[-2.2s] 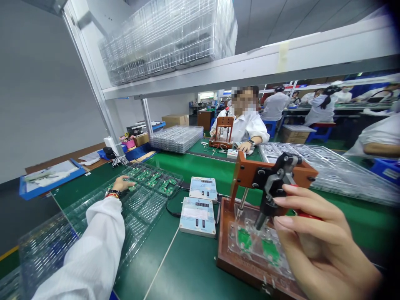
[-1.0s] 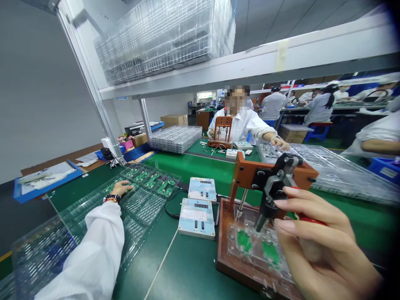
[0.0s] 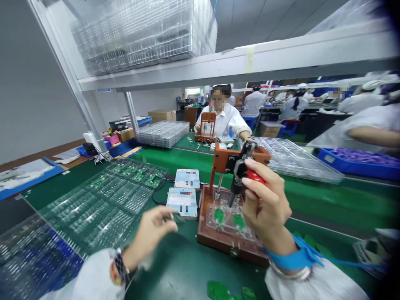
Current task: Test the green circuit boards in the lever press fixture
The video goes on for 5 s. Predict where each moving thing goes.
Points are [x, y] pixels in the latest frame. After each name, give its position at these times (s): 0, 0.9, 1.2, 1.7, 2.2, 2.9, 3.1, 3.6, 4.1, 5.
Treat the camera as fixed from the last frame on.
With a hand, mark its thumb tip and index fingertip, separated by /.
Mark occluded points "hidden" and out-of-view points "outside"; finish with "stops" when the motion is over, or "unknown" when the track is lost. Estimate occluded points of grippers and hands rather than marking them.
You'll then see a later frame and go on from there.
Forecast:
red-handled press lever: [254, 176] [246, 123] stops
green circuit board: [239, 222] [239, 222] [240, 225] [233, 223] [263, 231] [304, 241] [300, 241] hidden hidden hidden
green circuit board: [219, 216] [219, 216] [219, 216] [219, 216] [221, 216] [303, 240] [299, 240] hidden hidden hidden
green circuit board: hidden hidden hidden hidden outside outside outside [175, 260] [192, 244] [218, 216]
green circuit board: hidden hidden hidden hidden hidden outside outside outside [200, 274] [234, 229]
bunch of green circuit boards: [176, 219] [202, 293] hidden hidden hidden hidden hidden hidden hidden hidden
left hand: [176, 224]/[175, 212] outside outside/[223, 293] outside outside/[213, 278] outside/[207, 281] outside/[209, 279] [177, 269]/[179, 243] [190, 253]/[196, 229] [216, 220]/[223, 211]
right hand: [242, 190]/[237, 184] [247, 224]/[242, 216] [238, 221]/[231, 214] [230, 226]/[222, 211] [217, 221]/[215, 210] [303, 246]/[298, 230] [304, 246]/[296, 231] outside/[195, 291] [210, 283]/[192, 268] [240, 234]/[234, 227]

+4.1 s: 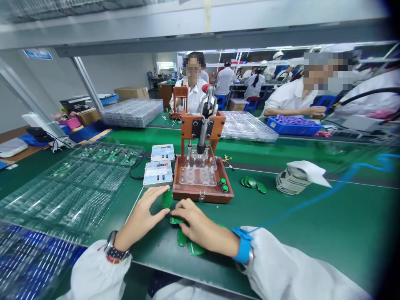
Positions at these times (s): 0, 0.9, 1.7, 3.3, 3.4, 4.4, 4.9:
green circuit board: [167, 199] [188, 176] [188, 177] [191, 174] stops
green circuit board: [176, 220] [201, 183] [205, 176] stops
left hand: [166, 206]/[170, 188] [187, 179]/[192, 171] [190, 179]/[196, 174] [192, 178]/[195, 173] [192, 178]/[195, 174] [189, 180]/[192, 160] [190, 179]/[193, 161]
right hand: [183, 222]/[169, 217] [205, 185]/[201, 181] [201, 182]/[201, 173] [197, 82]/[198, 90] [199, 84]/[199, 91] unknown

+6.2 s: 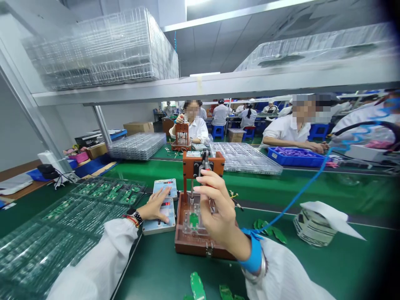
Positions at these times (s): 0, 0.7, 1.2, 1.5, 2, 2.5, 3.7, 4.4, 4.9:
red-handled press lever: [208, 179] [211, 186] [211, 186] [211, 184] [210, 187] [211, 187] [211, 186] [211, 190] [211, 189]
green circuit board: [198, 286] [198, 286] [198, 286] [198, 286] outside hidden [191, 297] [194, 291] [197, 286]
green circuit board: outside outside outside outside hidden hidden [180, 298] [183, 293] [188, 292]
left hand: [172, 224]/[171, 188] [161, 225]/[168, 189] [164, 229]/[166, 204] outside/[196, 286] outside/[212, 282] [196, 278]/[205, 270] outside/[190, 279] outside/[193, 277] outside/[197, 278]
right hand: [206, 194]/[193, 191] [204, 198]/[196, 201] [206, 203]/[197, 202] [207, 207]/[197, 201] [208, 204]/[197, 200] [207, 203]/[196, 201] [208, 200]/[197, 199] [205, 194]/[201, 182] [204, 195]/[201, 185]

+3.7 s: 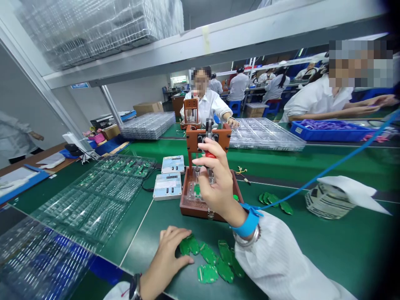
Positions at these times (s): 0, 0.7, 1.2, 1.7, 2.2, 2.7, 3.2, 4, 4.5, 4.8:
red-handled press lever: [211, 155] [210, 159] [210, 158] [208, 105] stops
green circuit board: [198, 190] [198, 190] [198, 190] [198, 190] [198, 190] [199, 190] [259, 193] [267, 199] hidden hidden
green circuit board: hidden [205, 191] [205, 191] [205, 191] [211, 192] [234, 193] [261, 194] [268, 199] hidden hidden
green circuit board: [194, 246] [196, 242] [199, 240] [198, 239] [198, 237] [192, 229] [201, 189] [215, 192] stops
green circuit board: [185, 246] [186, 243] [190, 243] [190, 242] [193, 242] [183, 234] [194, 192] [203, 192] [198, 190] [198, 190]
left hand: [195, 262]/[193, 234] [193, 253]/[196, 233] [197, 249]/[200, 234] [199, 246]/[197, 228] [198, 244]/[195, 228] [190, 237]/[191, 220] [200, 195]/[201, 183] [212, 197]/[214, 188] [204, 194]/[205, 185] [200, 193]/[202, 185]
right hand: [207, 169]/[194, 166] [202, 162]/[200, 151] [203, 163]/[199, 154] [209, 92]/[213, 96] [211, 197]/[208, 190] [196, 195]/[192, 189] [258, 202]/[252, 190] [268, 202]/[267, 187] [276, 210]/[278, 185] [266, 206]/[266, 189]

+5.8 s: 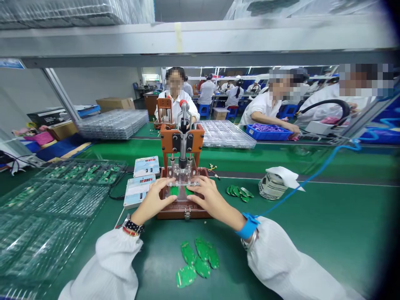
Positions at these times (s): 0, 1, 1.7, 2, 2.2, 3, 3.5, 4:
red-handled press lever: [183, 103] [183, 102] [187, 152] stops
stack of green circuit boards: [239, 193] [239, 193] [239, 193] [239, 193] [235, 191] [237, 188] [238, 161] hidden
left hand: [175, 195]/[176, 179] [150, 181]/[151, 175] [152, 194]/[154, 169] [153, 198]/[156, 171] [151, 194]/[154, 167] [144, 183]/[144, 168] [144, 195]/[149, 169] [147, 200]/[151, 171]
right hand: [187, 197]/[184, 188] [167, 77]/[170, 84] [226, 183]/[222, 168] [244, 196]/[244, 182] [229, 198]/[229, 180] [230, 187]/[233, 188] [234, 157]/[235, 160] [228, 157]/[234, 158]

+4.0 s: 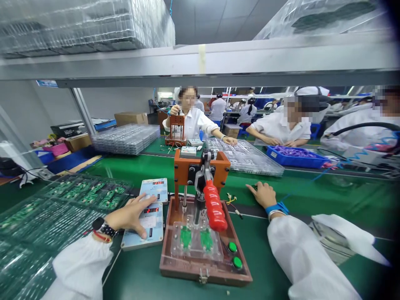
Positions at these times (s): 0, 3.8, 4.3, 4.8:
bunch of green circuit boards: hidden [43, 205] [27, 207] [79, 245]
left hand: [148, 239]/[157, 198] [40, 203]/[36, 205] [36, 195]/[32, 197] [91, 243]/[95, 225]

